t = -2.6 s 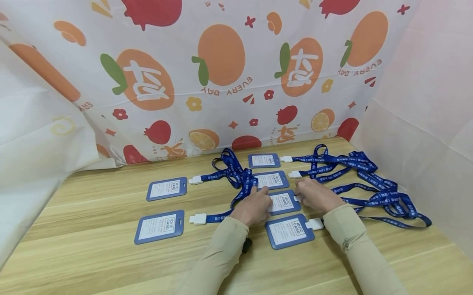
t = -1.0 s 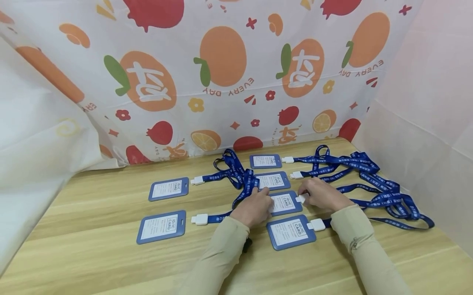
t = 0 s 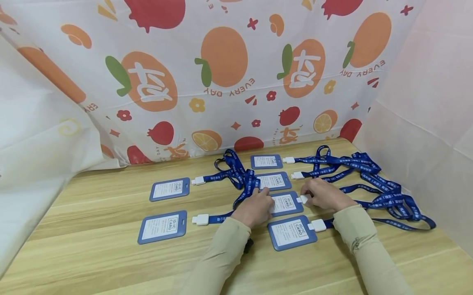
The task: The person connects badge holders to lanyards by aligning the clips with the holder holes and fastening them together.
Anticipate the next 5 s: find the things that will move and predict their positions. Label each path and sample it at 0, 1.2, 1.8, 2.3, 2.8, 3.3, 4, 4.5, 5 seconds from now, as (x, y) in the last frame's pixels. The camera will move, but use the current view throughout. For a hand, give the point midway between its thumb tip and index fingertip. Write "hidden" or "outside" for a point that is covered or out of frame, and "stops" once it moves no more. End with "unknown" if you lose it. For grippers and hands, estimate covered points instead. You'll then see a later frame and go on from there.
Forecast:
left hand: (260, 215) (260, 214) (261, 215) (261, 215) (263, 212) (259, 198) (251, 191) (257, 187) (251, 186)
right hand: (291, 200) (294, 202) (293, 202) (293, 201) (293, 203) (291, 191) (287, 180) (285, 177) (287, 174)

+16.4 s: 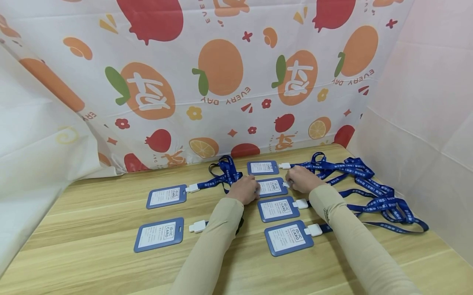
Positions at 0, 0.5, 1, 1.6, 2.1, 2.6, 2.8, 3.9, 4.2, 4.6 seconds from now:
left hand: (246, 197) (246, 197) (246, 197) (246, 197) (246, 197) (246, 197) (246, 197) (246, 194) (247, 192) (248, 184)

